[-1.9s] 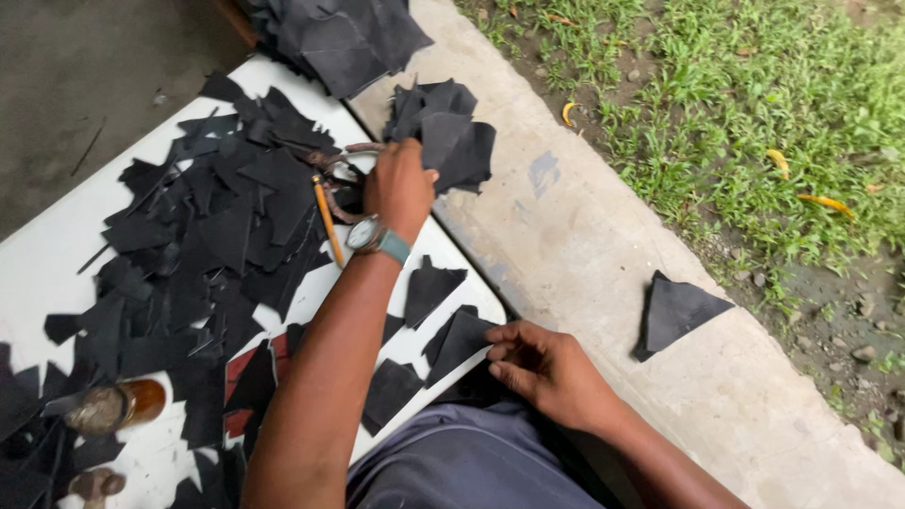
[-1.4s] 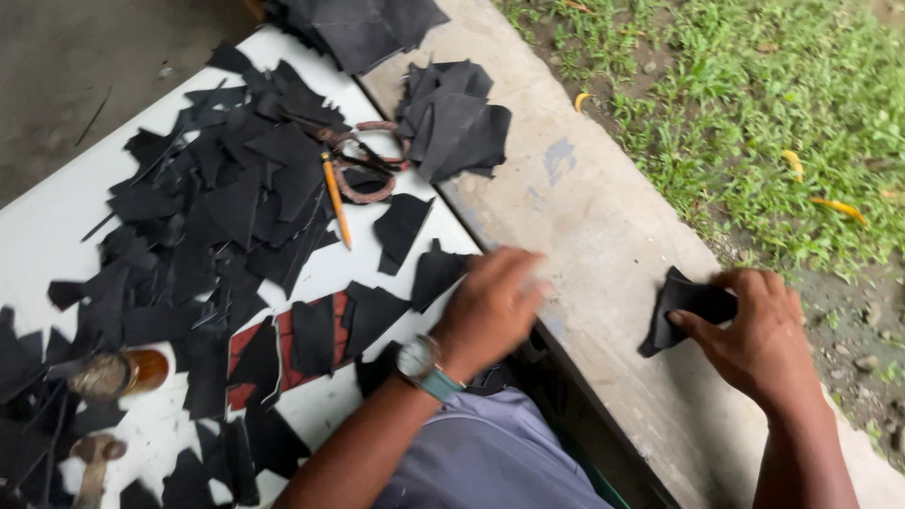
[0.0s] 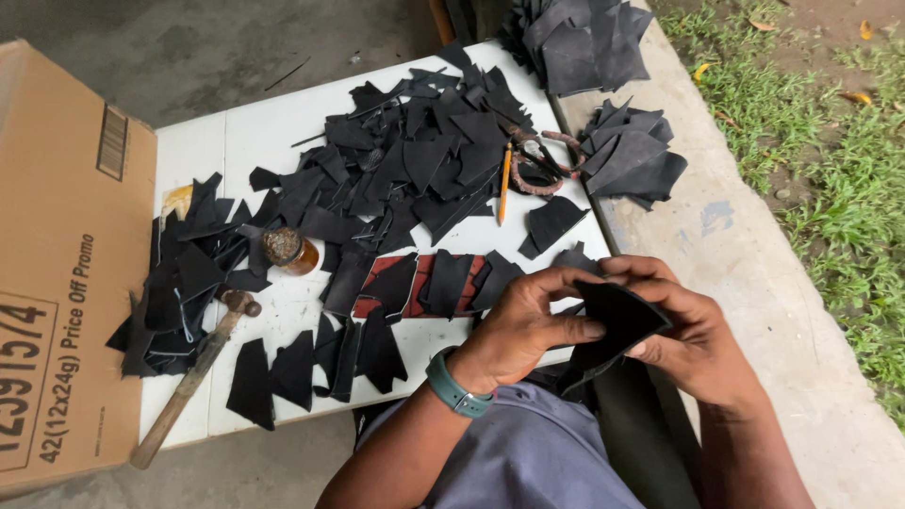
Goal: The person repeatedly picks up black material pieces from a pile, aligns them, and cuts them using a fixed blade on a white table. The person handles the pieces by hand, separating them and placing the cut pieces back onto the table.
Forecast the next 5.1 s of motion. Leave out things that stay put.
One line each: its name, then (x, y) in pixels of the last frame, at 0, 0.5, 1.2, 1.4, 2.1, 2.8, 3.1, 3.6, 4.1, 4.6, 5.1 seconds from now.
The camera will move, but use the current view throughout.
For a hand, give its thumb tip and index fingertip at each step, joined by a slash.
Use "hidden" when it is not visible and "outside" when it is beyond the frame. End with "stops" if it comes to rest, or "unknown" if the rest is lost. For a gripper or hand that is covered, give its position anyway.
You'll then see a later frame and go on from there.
black leather piece with curved edge: (617, 317) (486, 197) (634, 202) (636, 201) (643, 204) (646, 205) (657, 211) (608, 261) (629, 287) (627, 284) (620, 266)
angular black leather piece: (594, 366) (603, 323) (592, 255) (600, 252) (605, 250) (605, 253) (615, 265) (619, 306) (642, 333) (642, 330) (635, 323)
left hand: (599, 332)/(608, 292) (482, 208)/(477, 189) (618, 206)/(621, 189) (621, 205)/(619, 165) (625, 208)/(632, 173) (629, 214)/(633, 175) (632, 223)/(649, 187) (609, 263)/(617, 250) (631, 284)/(641, 270) (635, 285)/(638, 274) (629, 269)/(635, 266)
right hand: (633, 351)/(620, 309) (629, 325)/(629, 294) (617, 252)/(607, 242) (621, 249)/(611, 238) (625, 248)/(614, 241) (625, 247)/(615, 243) (623, 256)/(613, 252) (630, 291)/(628, 280) (654, 311)/(647, 303) (654, 307)/(648, 301) (648, 301)/(646, 296)

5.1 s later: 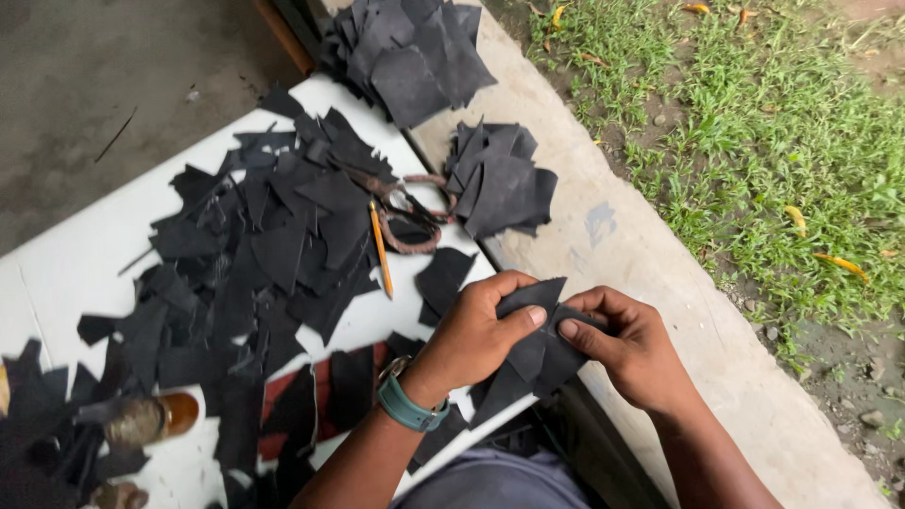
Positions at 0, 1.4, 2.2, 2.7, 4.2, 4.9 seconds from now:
black leather piece with curved edge: (530, 318) (597, 349) (608, 327) (592, 297) (606, 311) (606, 307)
angular black leather piece: (561, 353) (627, 383) (618, 377) (651, 319) (655, 335) (658, 329)
left hand: (541, 315)/(545, 302) (612, 342)/(612, 321) (627, 328)/(621, 308) (614, 329)/(615, 301) (624, 356)/(612, 307) (621, 361)/(618, 311)
right hand: (568, 327)/(565, 317) (632, 349)/(625, 347) (622, 339)/(629, 340) (668, 339)/(646, 326) (638, 354)/(631, 353) (641, 365)/(631, 363)

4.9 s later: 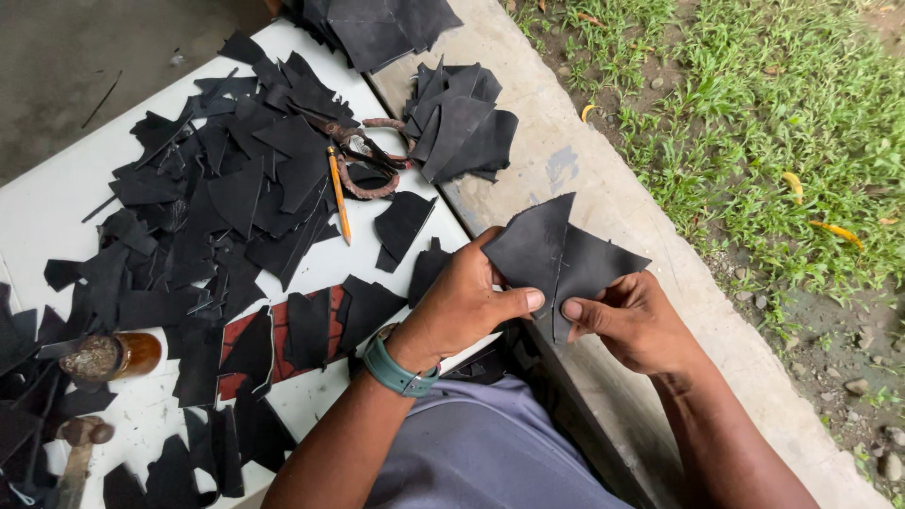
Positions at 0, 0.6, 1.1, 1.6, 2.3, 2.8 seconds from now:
angular black leather piece: (591, 273) (574, 278) (577, 278) (533, 287) (521, 289) (519, 292)
left hand: (539, 296)/(543, 248) (524, 278)/(522, 260) (533, 281)/(525, 249) (512, 197)/(494, 171) (525, 254)/(516, 209) (530, 245)/(516, 207)
right hand: (571, 308)/(565, 307) (549, 297)/(542, 281) (547, 280)/(556, 286) (556, 354)/(566, 298) (531, 311)/(541, 259) (529, 319)/(534, 265)

